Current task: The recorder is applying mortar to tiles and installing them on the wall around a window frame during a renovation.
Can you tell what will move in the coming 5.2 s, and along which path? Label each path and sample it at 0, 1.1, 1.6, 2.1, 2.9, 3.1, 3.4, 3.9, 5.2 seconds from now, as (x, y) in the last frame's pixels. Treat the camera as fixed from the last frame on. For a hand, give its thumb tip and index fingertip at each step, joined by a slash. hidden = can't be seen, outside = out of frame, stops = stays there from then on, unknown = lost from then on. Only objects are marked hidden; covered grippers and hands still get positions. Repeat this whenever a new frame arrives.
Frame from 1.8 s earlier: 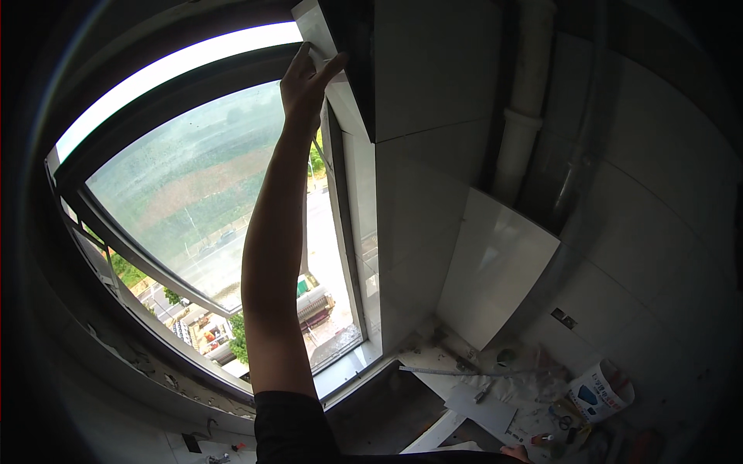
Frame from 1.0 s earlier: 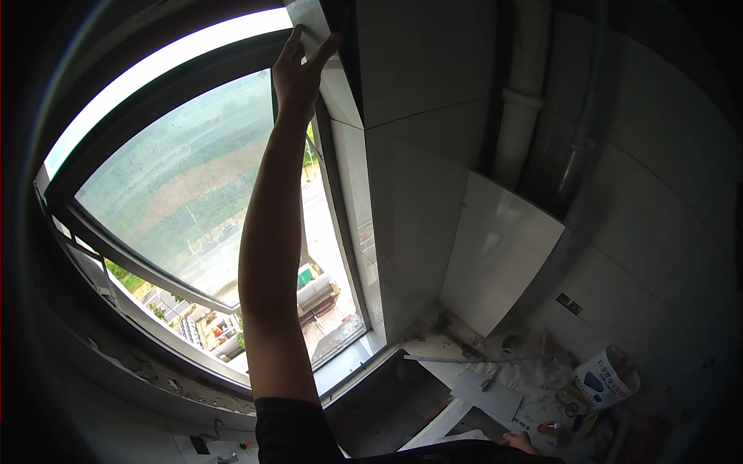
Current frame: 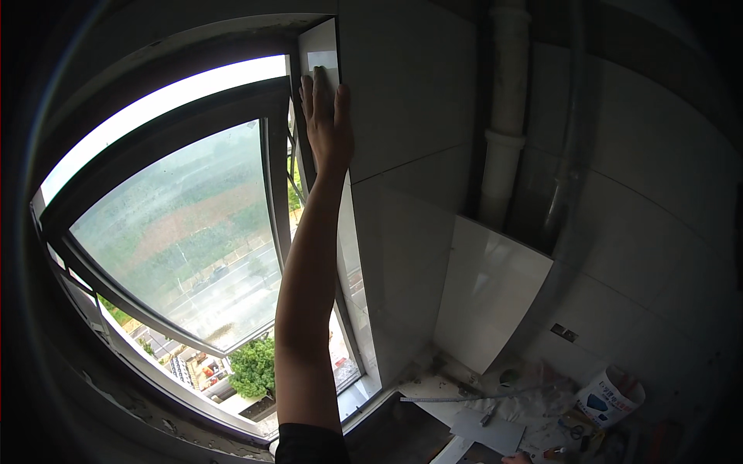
narrow white tile with mortar backing: (326, 93) (330, 93) (328, 103) (325, 125) (330, 118) (328, 115) (330, 116) (332, 113) (323, 90)
left hand: (346, 87)/(317, 70) (355, 104)/(324, 73) (359, 120)/(322, 86) (368, 155)/(332, 125) (360, 131)/(328, 103) (359, 145)/(334, 117) (357, 158)/(337, 130) (343, 170)/(330, 146) (335, 93)/(317, 64)
right hand: (502, 457)/(500, 458) (338, 51)/(363, 15) (344, 49)/(358, 15) (359, 41)/(367, 15) (356, 44)/(361, 14) (363, 43)/(366, 19) (361, 46)/(372, 19) (358, 40)/(370, 12) (345, 59)/(350, 34)

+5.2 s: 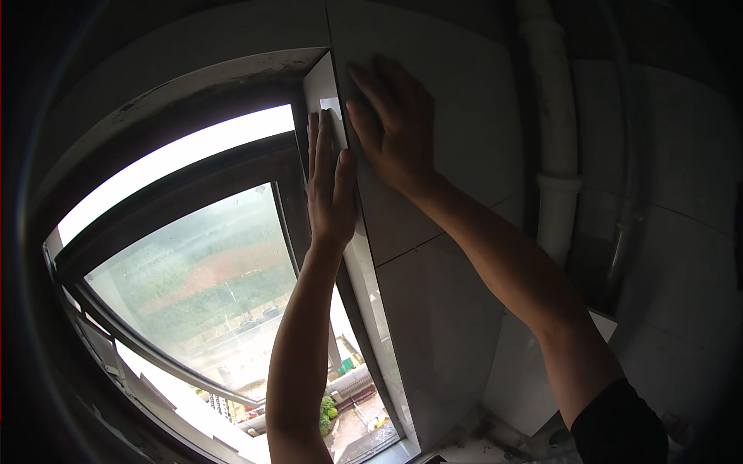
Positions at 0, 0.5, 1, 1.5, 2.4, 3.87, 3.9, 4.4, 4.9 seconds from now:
narrow white tile with mortar backing: (333, 145) (333, 145) (335, 146) (341, 144) (341, 156) (340, 189) (341, 190) (347, 194) (345, 176)
left hand: (347, 149)/(324, 112) (343, 139)/(322, 102) (352, 124)/(324, 90) (360, 110)/(326, 76) (367, 138)/(331, 100) (327, 134)/(314, 94) (329, 136)/(316, 96) (337, 125)/(320, 90) (354, 177)/(330, 139)
right hand: (355, 103)/(356, 69) (354, 102)/(352, 71) (356, 101)/(352, 70) (370, 96)/(355, 66) (365, 96)/(360, 67) (355, 96)/(347, 69) stops

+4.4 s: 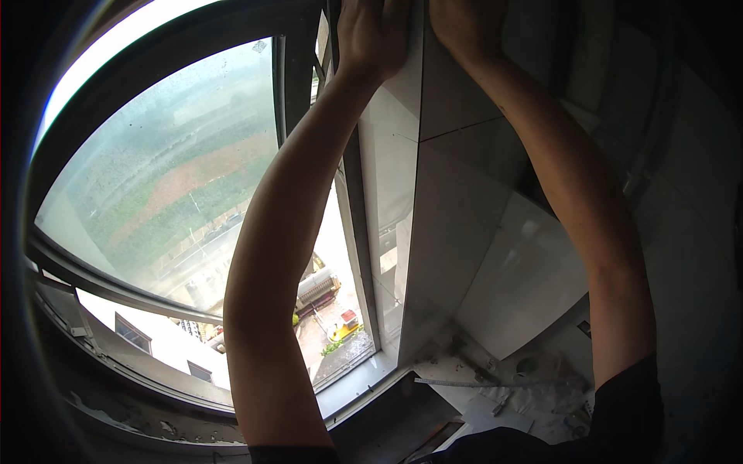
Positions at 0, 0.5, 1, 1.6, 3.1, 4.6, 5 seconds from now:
narrow white tile with mortar backing: (385, 52) (394, 29) outside (384, 2) (380, 31) (376, 11) (351, 8)
left hand: outside (407, 31)/outside outside outside outside outside outside

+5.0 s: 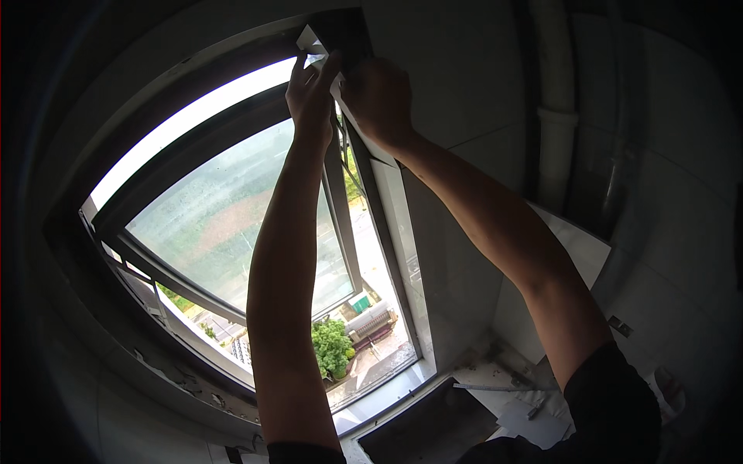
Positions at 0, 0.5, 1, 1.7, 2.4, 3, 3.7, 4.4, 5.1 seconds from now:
narrow white tile with mortar backing: (344, 90) (255, 220) (409, 437) outside outside outside outside outside outside
left hand: (340, 58)/(310, 53) (214, 229)/(221, 198) (367, 424)/(391, 403) (421, 453)/(453, 436) outside/(507, 459) outside outside outside outside
right hand: (341, 82)/(354, 80) (299, 289)/(290, 256) (496, 441)/(499, 435) outside outside outside outside unknown

